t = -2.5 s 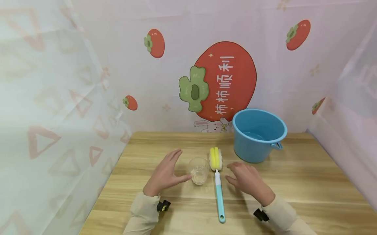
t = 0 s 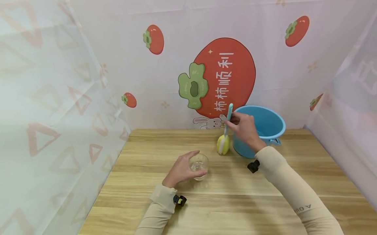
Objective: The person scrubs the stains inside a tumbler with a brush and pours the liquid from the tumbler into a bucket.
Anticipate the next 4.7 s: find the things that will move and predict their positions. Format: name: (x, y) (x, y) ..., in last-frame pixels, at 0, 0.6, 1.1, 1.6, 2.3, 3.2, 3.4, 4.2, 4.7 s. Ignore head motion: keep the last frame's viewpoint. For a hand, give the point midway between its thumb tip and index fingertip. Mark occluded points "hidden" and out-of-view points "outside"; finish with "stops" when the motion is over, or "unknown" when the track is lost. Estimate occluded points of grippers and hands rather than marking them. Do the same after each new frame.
yellow sponge brush with light blue handle: (227, 128) (221, 111) (206, 122) (201, 139) (199, 149) (201, 143) (200, 148) (199, 139) (198, 147)
right hand: (222, 119) (216, 99) (200, 110) (194, 130) (192, 148) (194, 142) (193, 146) (192, 137) (190, 145)

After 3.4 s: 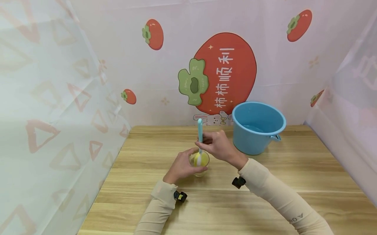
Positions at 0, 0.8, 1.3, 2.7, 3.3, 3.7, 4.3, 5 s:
yellow sponge brush with light blue handle: (200, 145) (200, 136) (198, 144) (198, 137) (196, 142) (196, 144) (197, 136) (199, 138)
right hand: (194, 144) (192, 134) (191, 142) (190, 136) (188, 141) (188, 142) (189, 136) (190, 137)

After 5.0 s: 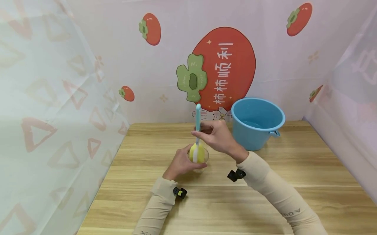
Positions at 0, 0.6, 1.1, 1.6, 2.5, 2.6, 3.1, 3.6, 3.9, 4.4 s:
yellow sponge brush with light blue handle: (198, 134) (199, 139) (201, 136) (202, 134) (204, 130) (204, 129) (201, 141) (202, 132) (203, 129) (201, 141)
right hand: (190, 134) (191, 139) (193, 136) (195, 134) (196, 129) (196, 128) (194, 140) (194, 131) (195, 128) (193, 140)

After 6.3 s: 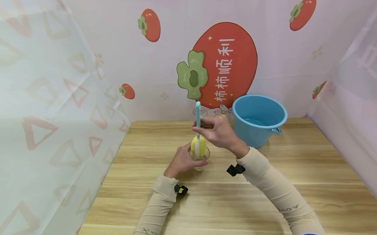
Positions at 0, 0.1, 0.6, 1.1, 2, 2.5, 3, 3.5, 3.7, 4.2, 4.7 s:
yellow sponge brush with light blue handle: (199, 131) (198, 134) (197, 135) (196, 136) (198, 132) (196, 136) (196, 136) (199, 135) (202, 130) (200, 139) (204, 129)
right hand: (190, 130) (190, 133) (189, 134) (188, 134) (189, 130) (188, 134) (188, 136) (191, 135) (194, 130) (193, 138) (196, 128)

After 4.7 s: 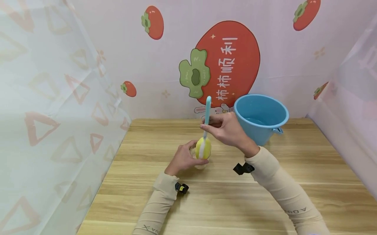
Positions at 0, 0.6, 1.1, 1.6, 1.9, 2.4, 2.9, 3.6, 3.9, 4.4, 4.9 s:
yellow sponge brush with light blue handle: (206, 128) (204, 138) (204, 128) (204, 137) (204, 137) (208, 124) (204, 135) (202, 125) (200, 134) (202, 131) (199, 132)
right hand: (198, 127) (196, 137) (196, 127) (196, 135) (196, 136) (199, 123) (197, 134) (194, 124) (193, 133) stops

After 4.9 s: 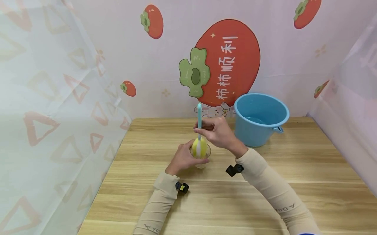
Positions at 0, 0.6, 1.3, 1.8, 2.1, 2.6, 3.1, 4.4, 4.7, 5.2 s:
yellow sponge brush with light blue handle: (199, 132) (201, 126) (198, 137) (199, 127) (198, 133) (198, 132) (198, 133) (201, 140) (204, 131) (203, 135)
right hand: (192, 131) (193, 127) (189, 135) (191, 127) (190, 132) (190, 132) (190, 133) (193, 139) (195, 131) (196, 135)

